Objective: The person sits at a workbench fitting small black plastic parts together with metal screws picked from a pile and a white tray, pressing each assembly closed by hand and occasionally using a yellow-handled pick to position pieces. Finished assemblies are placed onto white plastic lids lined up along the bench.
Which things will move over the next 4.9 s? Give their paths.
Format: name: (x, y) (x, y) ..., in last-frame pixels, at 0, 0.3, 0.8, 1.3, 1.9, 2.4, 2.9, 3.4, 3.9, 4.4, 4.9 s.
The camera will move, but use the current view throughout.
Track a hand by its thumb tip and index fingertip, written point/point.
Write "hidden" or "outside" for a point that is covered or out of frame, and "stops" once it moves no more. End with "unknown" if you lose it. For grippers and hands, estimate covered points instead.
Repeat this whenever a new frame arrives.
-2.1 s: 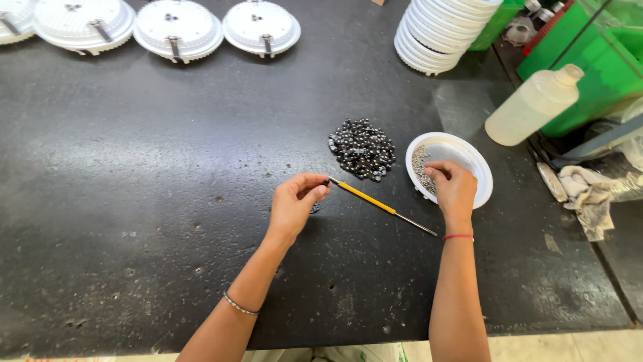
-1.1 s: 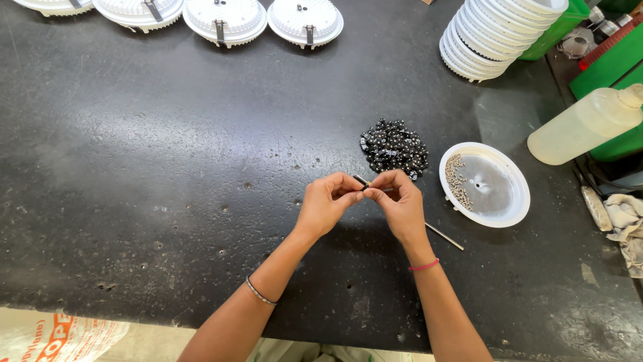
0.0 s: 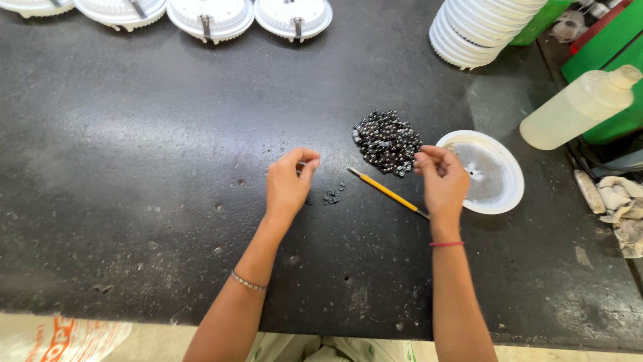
small black plastic part: hidden hidden hidden (339, 180) (350, 174) (357, 178) (358, 182) (356, 186) (356, 187) (345, 169) (327, 163)
left hand: (317, 162)/(316, 157) (321, 168)/(317, 167) (339, 190)/(336, 186) (338, 181)/(333, 177) (344, 179)/(345, 169) (351, 182)/(351, 175) (351, 184)/(354, 178) (349, 189)/(351, 183) (347, 190)/(349, 183) (338, 172)/(337, 170) (323, 167)/(320, 166)
right hand: (420, 154)/(421, 149) (440, 152)/(442, 149) (475, 173)/(480, 166) (442, 187)/(444, 175) (412, 163)/(415, 161) (361, 182)/(366, 178) (364, 184)/(364, 178) (362, 188)/(361, 182) (362, 187)/(361, 183) (394, 174)/(395, 168) (405, 181)/(408, 176)

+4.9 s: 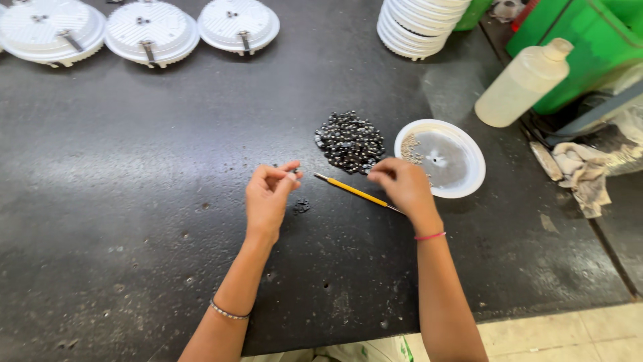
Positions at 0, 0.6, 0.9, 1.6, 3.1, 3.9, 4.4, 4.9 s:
yellow-handled metal pick: (370, 197) (370, 197) (370, 197) (370, 197) (370, 197) (370, 197) (372, 197) (349, 191)
small black plastic part: (294, 171) (305, 184) (312, 176) (315, 176) (327, 187) (329, 184) (292, 165) (281, 167)
left hand: (291, 175)/(288, 175) (300, 175)/(304, 172) (306, 176)/(310, 168) (309, 178)/(314, 172) (317, 190)/(321, 187) (329, 192)/(330, 177) (291, 168)/(292, 161) (278, 169)/(283, 162)
right hand: (375, 176)/(378, 172) (411, 170)/(410, 162) (415, 157)/(420, 154) (411, 151)/(412, 146) (335, 189)/(334, 181) (337, 183)/(337, 178) (347, 188)/(350, 182) (320, 185)/(321, 176)

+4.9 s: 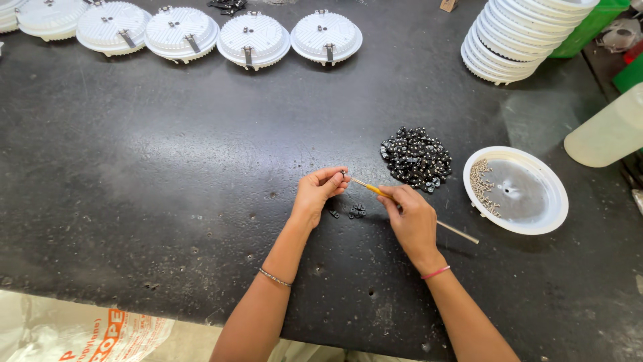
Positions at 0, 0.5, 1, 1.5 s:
small black plastic part: (344, 174) (347, 181) (347, 183) (350, 186)
left hand: (341, 175)/(346, 169) (343, 181)/(349, 176) stops

